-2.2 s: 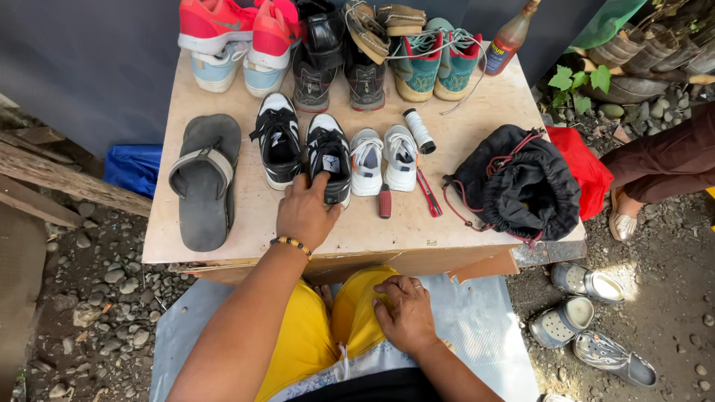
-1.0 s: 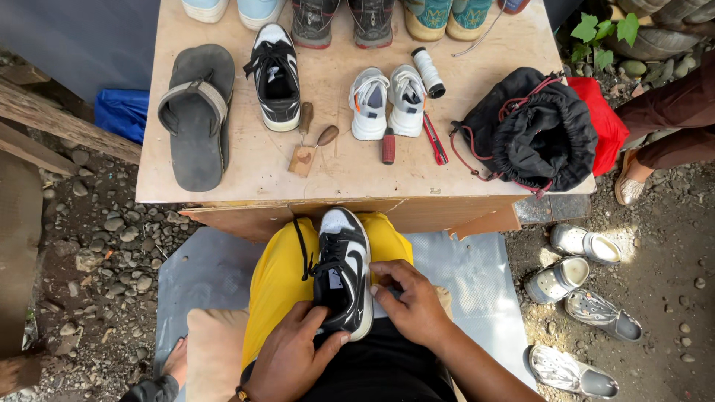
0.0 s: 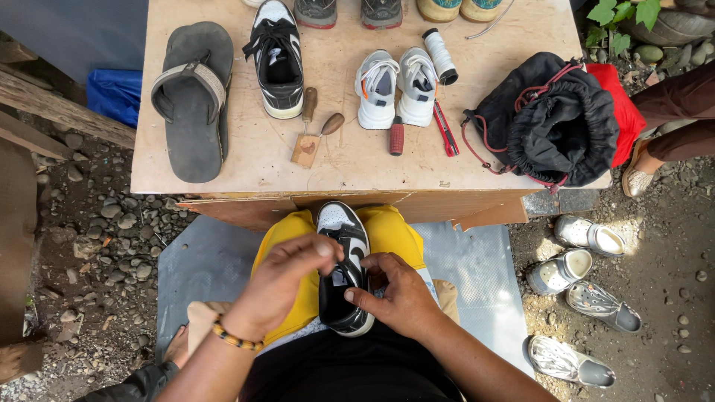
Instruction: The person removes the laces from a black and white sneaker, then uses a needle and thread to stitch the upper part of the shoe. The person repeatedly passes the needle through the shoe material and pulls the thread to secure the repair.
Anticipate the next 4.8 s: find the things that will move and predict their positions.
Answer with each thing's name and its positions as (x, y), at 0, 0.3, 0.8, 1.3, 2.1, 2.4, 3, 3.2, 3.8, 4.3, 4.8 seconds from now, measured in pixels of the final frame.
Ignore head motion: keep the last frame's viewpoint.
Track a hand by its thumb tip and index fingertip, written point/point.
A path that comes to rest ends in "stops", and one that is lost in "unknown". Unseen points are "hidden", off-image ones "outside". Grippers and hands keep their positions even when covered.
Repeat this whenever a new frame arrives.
left hand: (331, 249)/(340, 256) (320, 251)/(322, 234) (326, 289)/(332, 278) (269, 246)/(271, 247) (331, 274)/(330, 257) (328, 275)/(325, 251) (326, 273)/(321, 255) (326, 273)/(326, 253) (335, 279)/(332, 255) (318, 272)/(323, 253) (334, 268)/(340, 254)
right hand: (350, 295)/(363, 266) (353, 292)/(364, 265) (352, 277)/(362, 279) (362, 268)/(378, 280) (367, 270)/(374, 280) (356, 276)/(357, 246) (372, 247)/(375, 247) (364, 278)/(364, 267) (384, 254)/(379, 240) (369, 274)/(372, 275) (349, 273)/(351, 241)

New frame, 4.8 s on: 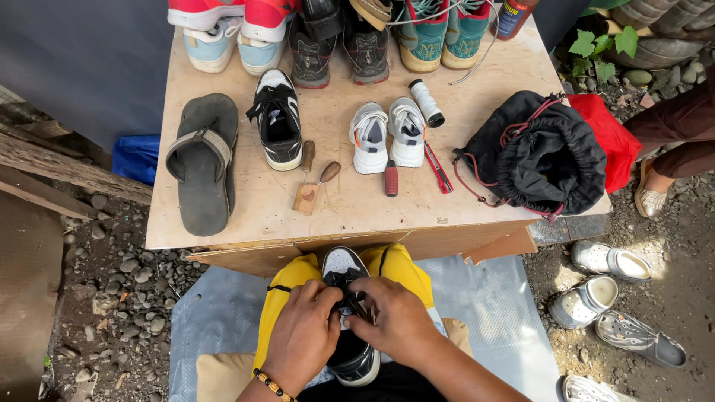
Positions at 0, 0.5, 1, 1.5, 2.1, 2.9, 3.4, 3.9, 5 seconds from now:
left hand: (335, 318)/(340, 303) (331, 313)/(317, 326) (334, 314)/(319, 328) (334, 312)/(320, 329) (330, 309)/(319, 325) (342, 321)/(342, 305) (302, 289)/(300, 297) (340, 307)/(334, 307) (340, 337)/(335, 316)
right hand: (349, 322)/(350, 289) (346, 309)/(345, 306) (357, 306)/(350, 290) (424, 257)/(421, 258) (342, 312)/(342, 302) (376, 299)/(383, 258) (360, 312)/(354, 279) (355, 318)/(352, 284) (355, 311)/(352, 289)

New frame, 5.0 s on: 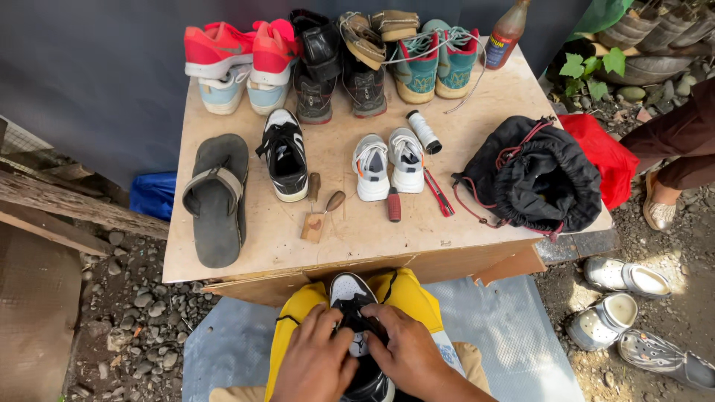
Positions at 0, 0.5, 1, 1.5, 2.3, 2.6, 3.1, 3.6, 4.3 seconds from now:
black and white sneaker: (359, 335) (354, 329) (351, 318) (396, 299) (391, 293) (383, 288) (360, 335) (359, 339) (360, 330)
red-handled stitching awl: (394, 205) (394, 205) (394, 205) (394, 205) (394, 205) (394, 205) (395, 199) (413, 235) (398, 327)
left hand: (353, 362)/(347, 340) (331, 298)/(331, 304) (375, 358)/(373, 342) (367, 338)/(366, 328) (368, 319)/(367, 316) (361, 331)/(360, 329) (371, 354)/(371, 325) (370, 348)/(369, 325) (365, 341)/(365, 334)
right hand: (367, 334)/(363, 312) (369, 342)/(360, 307) (358, 304)/(370, 307) (373, 321)/(378, 321) (357, 319)/(358, 314) (359, 306)/(362, 303) (392, 212)/(403, 202) (417, 245)/(409, 238) (396, 337)/(379, 317)

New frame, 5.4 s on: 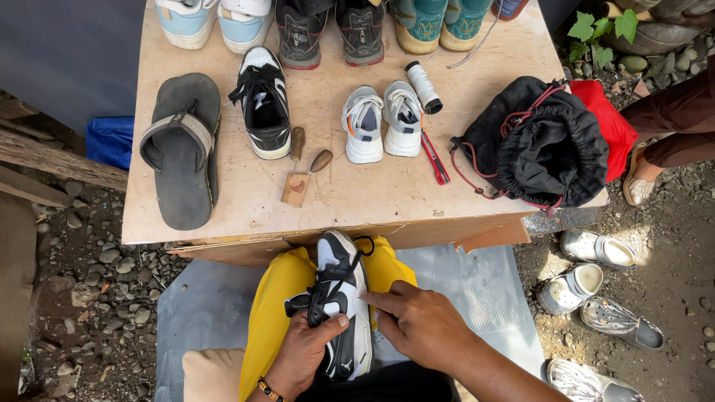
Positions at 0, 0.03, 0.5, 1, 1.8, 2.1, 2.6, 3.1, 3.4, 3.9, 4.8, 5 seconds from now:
spool of white thread: (423, 87) (423, 87) (423, 87) (423, 87) (423, 87) (423, 87) (423, 87) (421, 83) (425, 82) (410, 112) (315, 265) (317, 268)
left hand: (347, 317)/(347, 310) (347, 317)/(347, 313) (350, 316)/(349, 321) (351, 318)/(348, 321) (354, 315)/(356, 313) (355, 314)/(357, 308) (355, 313)/(357, 316) (354, 324)/(351, 301) (343, 328)/(346, 320) (322, 279)/(319, 259) (325, 278)/(317, 234) (314, 277)/(311, 243)
right hand: (378, 313)/(363, 295) (378, 313)/(363, 295) (373, 310)/(371, 305) (371, 309)/(380, 304) (366, 305)/(366, 299) (369, 305)/(365, 296) (368, 296)/(369, 286) (439, 119)/(430, 104) (427, 113)/(421, 99) (439, 133)/(444, 116) (374, 264)/(365, 247) (377, 262)/(356, 254)

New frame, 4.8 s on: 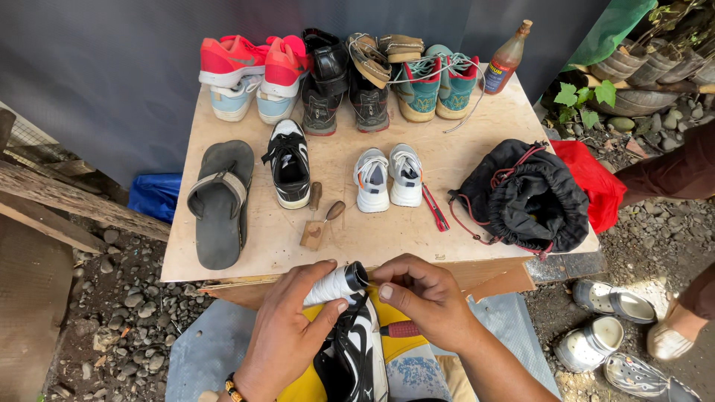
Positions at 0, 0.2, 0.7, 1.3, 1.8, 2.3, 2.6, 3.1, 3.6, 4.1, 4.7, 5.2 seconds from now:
spool of white thread: (333, 285) (335, 288) (338, 298) (334, 294) (275, 255) (251, 229) (260, 200) (261, 232) (256, 227) (318, 259) (325, 265) (370, 235)
left hand: (340, 301)/(334, 264) (332, 299)/(329, 271) (331, 303)/(339, 285) (346, 306)/(341, 279) (257, 248)/(278, 237) (268, 230)/(255, 213) (288, 226)/(262, 192) (342, 338)/(342, 327) (288, 251)/(276, 229) (298, 285)/(309, 253) (318, 293)/(307, 252) (221, 293)/(216, 287)
right hand: (382, 290)/(374, 276) (384, 290)/(366, 284) (375, 300)/(377, 303) (368, 304)/(370, 315) (384, 301)/(386, 303) (427, 306)/(429, 311) (391, 329)/(392, 336) (434, 340)/(439, 347) (394, 360)/(402, 368) (356, 257)/(356, 230) (373, 254)/(373, 255) (412, 235)/(413, 235)

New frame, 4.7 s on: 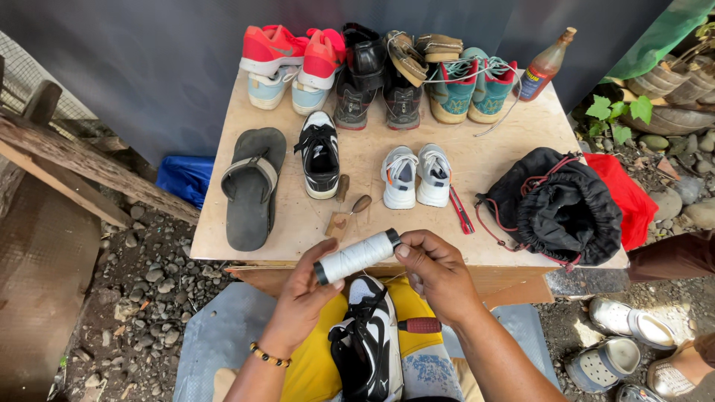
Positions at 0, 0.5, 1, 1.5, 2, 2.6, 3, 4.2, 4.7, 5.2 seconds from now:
spool of white thread: (356, 257) (401, 231) (361, 263) (398, 246) (370, 265) (411, 246) (354, 261) (289, 183) stops
left hand: (343, 285)/(334, 243) (246, 277)/(243, 270) (314, 273)/(318, 247) (289, 294)/(292, 295) (340, 266)/(353, 240) (231, 310)/(234, 291) (359, 285)/(354, 257) (321, 226)/(318, 202) (315, 300)/(319, 288) (370, 321)/(372, 314)
right hand: (401, 251)/(400, 252) (439, 236)/(441, 236) (400, 259)/(397, 259) (438, 242)/(437, 245) (407, 255)/(406, 259) (449, 242)/(447, 245) (392, 269)/(389, 238) (366, 306)/(387, 323) (419, 282)/(405, 262) (420, 277)/(411, 268)

